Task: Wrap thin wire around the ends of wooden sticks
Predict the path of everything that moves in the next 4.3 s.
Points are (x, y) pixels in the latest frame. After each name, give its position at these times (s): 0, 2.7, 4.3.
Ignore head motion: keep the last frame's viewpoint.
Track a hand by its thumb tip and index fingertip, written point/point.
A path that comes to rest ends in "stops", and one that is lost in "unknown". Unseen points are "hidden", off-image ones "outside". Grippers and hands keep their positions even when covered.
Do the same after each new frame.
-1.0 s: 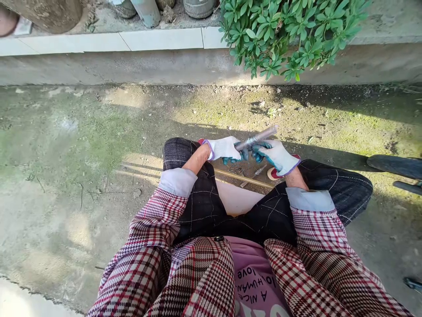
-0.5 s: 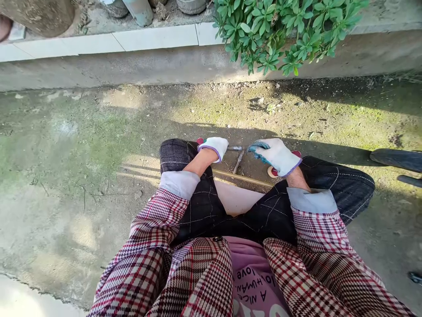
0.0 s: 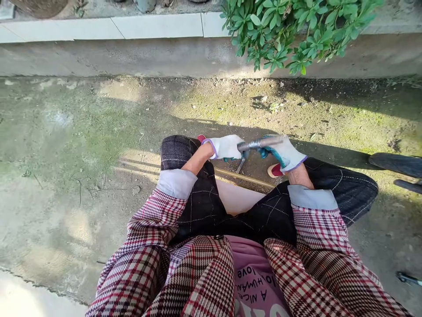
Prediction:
wire-wrapped wooden stick: (257, 144) (241, 153) hidden
left hand: (240, 153)/(246, 152) (225, 154)/(226, 154) unknown

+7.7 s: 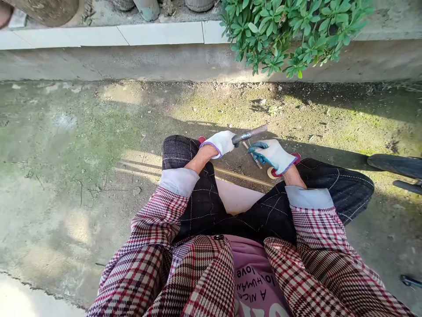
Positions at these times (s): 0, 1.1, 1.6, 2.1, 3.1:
wire-wrapped wooden stick: (248, 135) (247, 134) (248, 159) (249, 132) (255, 136)
short thin wooden stick: (253, 155) (252, 154) (264, 157) stops
left hand: (233, 146)/(235, 146) (233, 142)/(234, 142) (230, 165)/(234, 165) (235, 146)/(241, 146) (244, 156)/(249, 154)
right hand: (249, 150)/(251, 152) (250, 149)/(249, 151) (260, 146)/(260, 148) (249, 147)/(251, 148) (260, 136)/(265, 144)

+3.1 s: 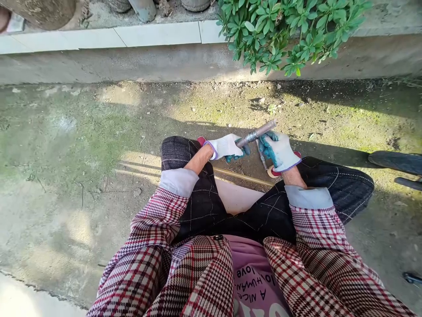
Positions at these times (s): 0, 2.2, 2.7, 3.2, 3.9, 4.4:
wire-wrapped wooden stick: (254, 136) (234, 147) (235, 144) (238, 153) (237, 157) (254, 138)
left hand: (243, 156)/(248, 154) (245, 155)/(238, 153) (246, 150)/(238, 149) (245, 151)/(237, 149) (245, 150)/(240, 149) (249, 144)/(248, 143)

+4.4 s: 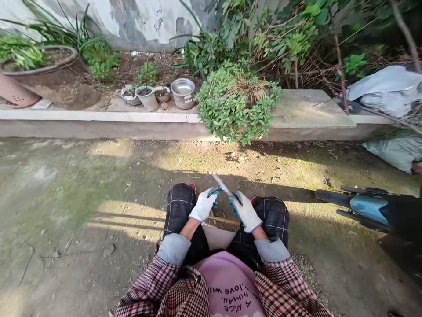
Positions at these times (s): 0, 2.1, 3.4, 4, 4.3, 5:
wire-wrapped wooden stick: (226, 188) (231, 213) (226, 212) (229, 187) (229, 192) hidden
left hand: (221, 194)/(222, 192) (222, 211)/(224, 210) (223, 200)/(224, 200) stops
right hand: (230, 199)/(230, 199) (240, 216)/(242, 218) (236, 216)/(240, 219) (232, 193)/(237, 197) (236, 200)/(239, 200) unknown

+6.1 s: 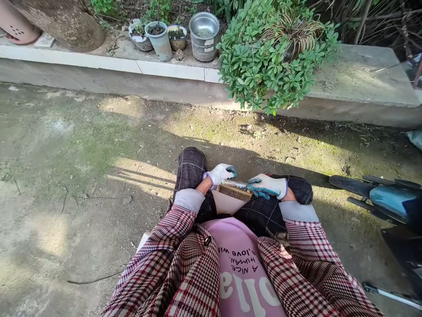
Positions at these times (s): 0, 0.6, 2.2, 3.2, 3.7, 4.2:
wire-wrapped wooden stick: (239, 185) (242, 164) (242, 171) (240, 168) (243, 174) (239, 171)
right hand: (247, 190)/(250, 192) (245, 170)/(248, 174) (241, 174)/(248, 178) (242, 173)/(245, 175) unknown

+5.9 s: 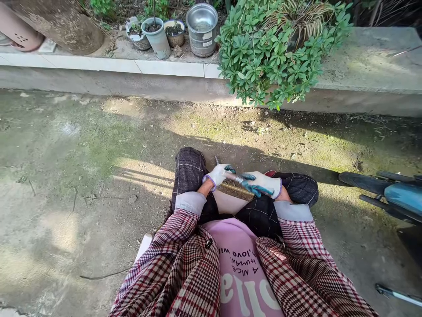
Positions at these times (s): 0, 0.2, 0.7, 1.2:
wire-wrapped wooden stick: (238, 179) (237, 185) (237, 185) (245, 164)
right hand: (242, 184)/(244, 184) (241, 191)/(241, 189) (238, 189)/(243, 185) (243, 168)/(245, 172)

